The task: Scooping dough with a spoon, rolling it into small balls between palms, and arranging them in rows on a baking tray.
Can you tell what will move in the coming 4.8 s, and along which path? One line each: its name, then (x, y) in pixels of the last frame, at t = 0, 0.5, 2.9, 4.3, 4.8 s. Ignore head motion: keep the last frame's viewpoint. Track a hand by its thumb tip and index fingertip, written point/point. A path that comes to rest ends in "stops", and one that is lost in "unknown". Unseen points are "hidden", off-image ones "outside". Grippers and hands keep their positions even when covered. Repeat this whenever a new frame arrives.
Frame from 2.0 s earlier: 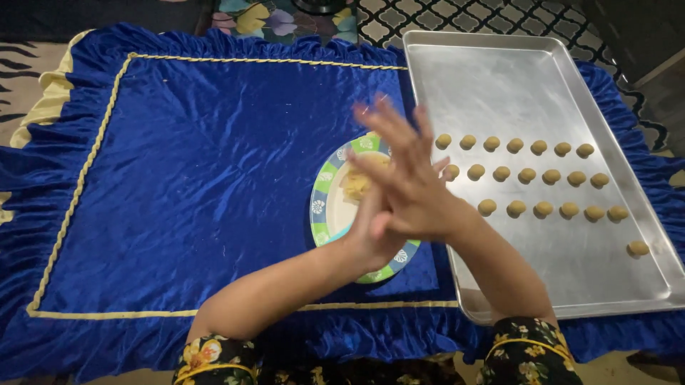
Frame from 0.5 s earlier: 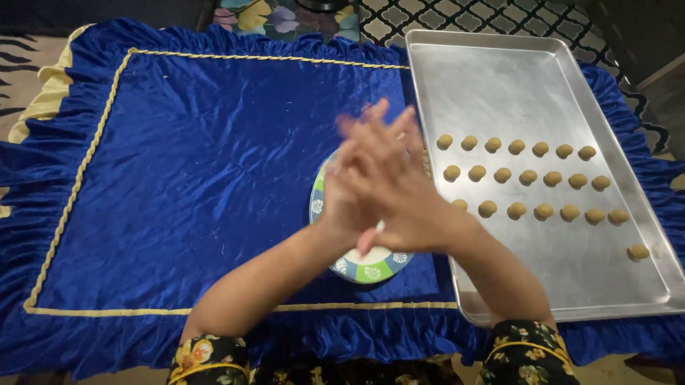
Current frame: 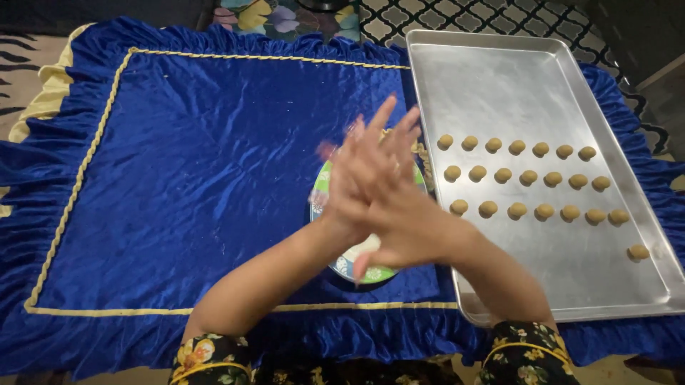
left hand: (377, 142)/(406, 111) (423, 187)/(429, 134) (410, 168)/(452, 137) (410, 183)/(432, 147) (396, 155)/(430, 150)
right hand: (349, 269)/(318, 193) (344, 283)/(312, 206) (345, 293)/(302, 219) (368, 243)/(338, 165) (370, 242)/(338, 159)

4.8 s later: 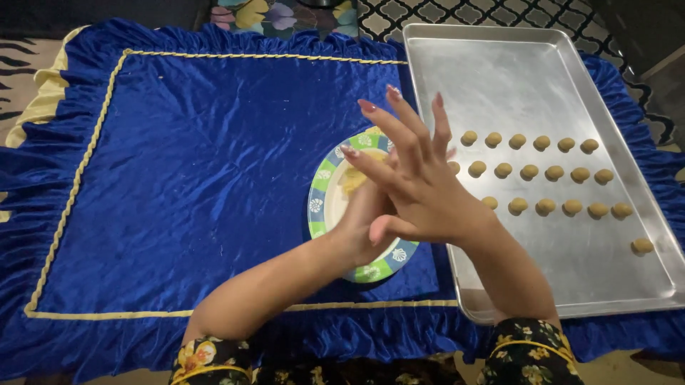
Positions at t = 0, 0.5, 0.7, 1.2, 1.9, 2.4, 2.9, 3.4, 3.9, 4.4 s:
left hand: (393, 155)/(428, 148) (376, 150)/(413, 134) (377, 145)/(412, 124) (381, 158)/(415, 132) (370, 147)/(416, 134) (372, 148)/(419, 125) (397, 214)/(431, 146) (444, 131)/(526, 105) (388, 149)/(429, 140) (383, 159)/(419, 128)
right hand: (367, 243)/(334, 160) (362, 250)/(327, 165) (351, 314)/(293, 246) (356, 313)/(298, 245) (368, 246)/(330, 163) (355, 267)/(318, 183) (353, 274)/(307, 200) (363, 232)/(329, 151) (367, 236)/(330, 160) (361, 244)/(324, 163)

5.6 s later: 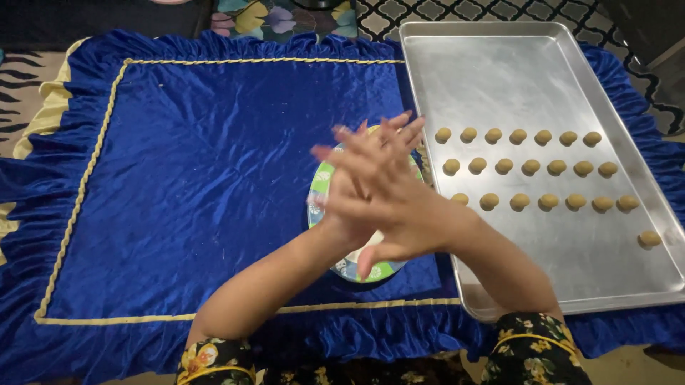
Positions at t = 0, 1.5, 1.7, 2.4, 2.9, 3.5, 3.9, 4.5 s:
small yellow dough ball: hidden (387, 160) (388, 161) (391, 168) (388, 173) (384, 180) (387, 175) hidden
left hand: (413, 181)/(429, 141) (396, 169)/(408, 132) (398, 173)/(408, 137) (403, 180)/(412, 149) (399, 175)/(420, 149) (397, 194)/(417, 149) (402, 191)/(420, 151) (397, 187)/(419, 152)
right hand: (357, 277)/(311, 197) (379, 167)/(388, 149) (379, 165)/(387, 148) (385, 160)/(397, 159) (384, 167)/(394, 162) (378, 176)/(391, 174) (381, 175)/(393, 168) (377, 170)/(387, 170)

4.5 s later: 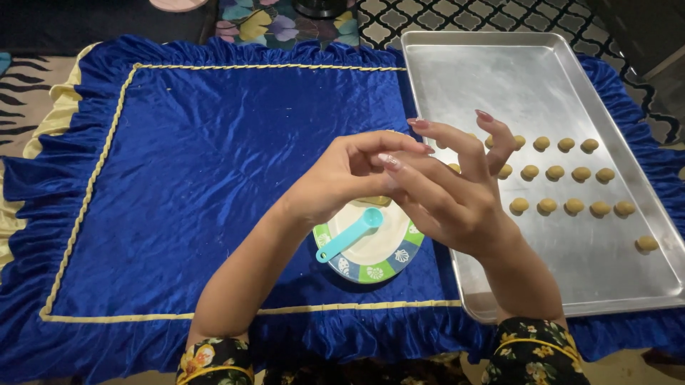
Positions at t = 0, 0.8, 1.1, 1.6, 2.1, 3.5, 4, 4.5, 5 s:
left hand: (400, 185)/(422, 152) (396, 183)/(417, 141) (399, 176)/(414, 142) (394, 170)/(411, 138) (393, 169)/(412, 122) (397, 177)/(419, 120) (399, 179)/(420, 119) (399, 173)/(417, 126) (400, 178)/(418, 130)
right hand: (380, 169)/(390, 169) (379, 161)/(381, 165) (385, 158)/(387, 157) (382, 154)/(385, 151) (379, 154)/(385, 150) (382, 156)/(388, 158) stops

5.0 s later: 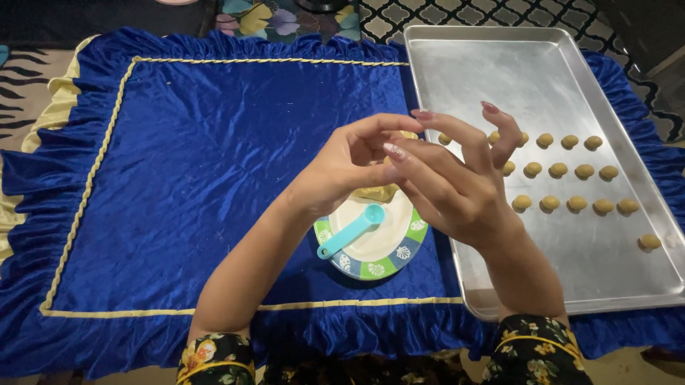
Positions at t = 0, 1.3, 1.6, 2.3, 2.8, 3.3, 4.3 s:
small yellow dough ball: hidden hidden hidden (405, 177) (520, 155) outside outside
left hand: (403, 176)/(421, 128) (396, 165)/(417, 127) (399, 168)/(416, 126) (403, 190)/(424, 129) (420, 178)/(439, 134) (462, 196)/(483, 171) (473, 213)/(481, 201)
right hand: (387, 151)/(393, 154) (385, 154)/(392, 151) (387, 155)/(390, 150) (411, 191)/(391, 172) (514, 181)/(521, 146) outside outside

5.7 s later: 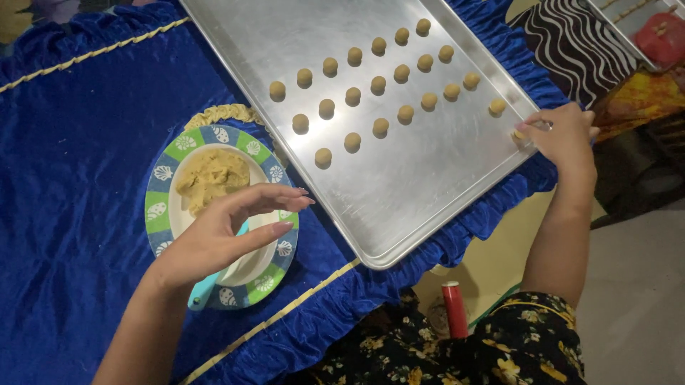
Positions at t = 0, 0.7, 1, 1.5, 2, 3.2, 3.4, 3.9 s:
small yellow dough ball: (520, 136) (504, 157) (493, 172) stops
turquoise measuring spoon: (204, 288) (204, 288) (204, 288) (205, 255) (173, 246) (159, 234) stops
left hand: (286, 228)/(301, 202) (288, 252)/(303, 213) (192, 253)/(189, 219) (212, 271)/(186, 268) (173, 266)/(178, 265) (155, 249)/(171, 246) stops
right hand: (519, 130)/(527, 126) (507, 135)/(505, 88) (422, 164)/(404, 122) (216, 196)/(176, 169) (231, 208)/(178, 190) (215, 220)/(185, 194) (203, 215)/(179, 196) (210, 190)/(185, 190)

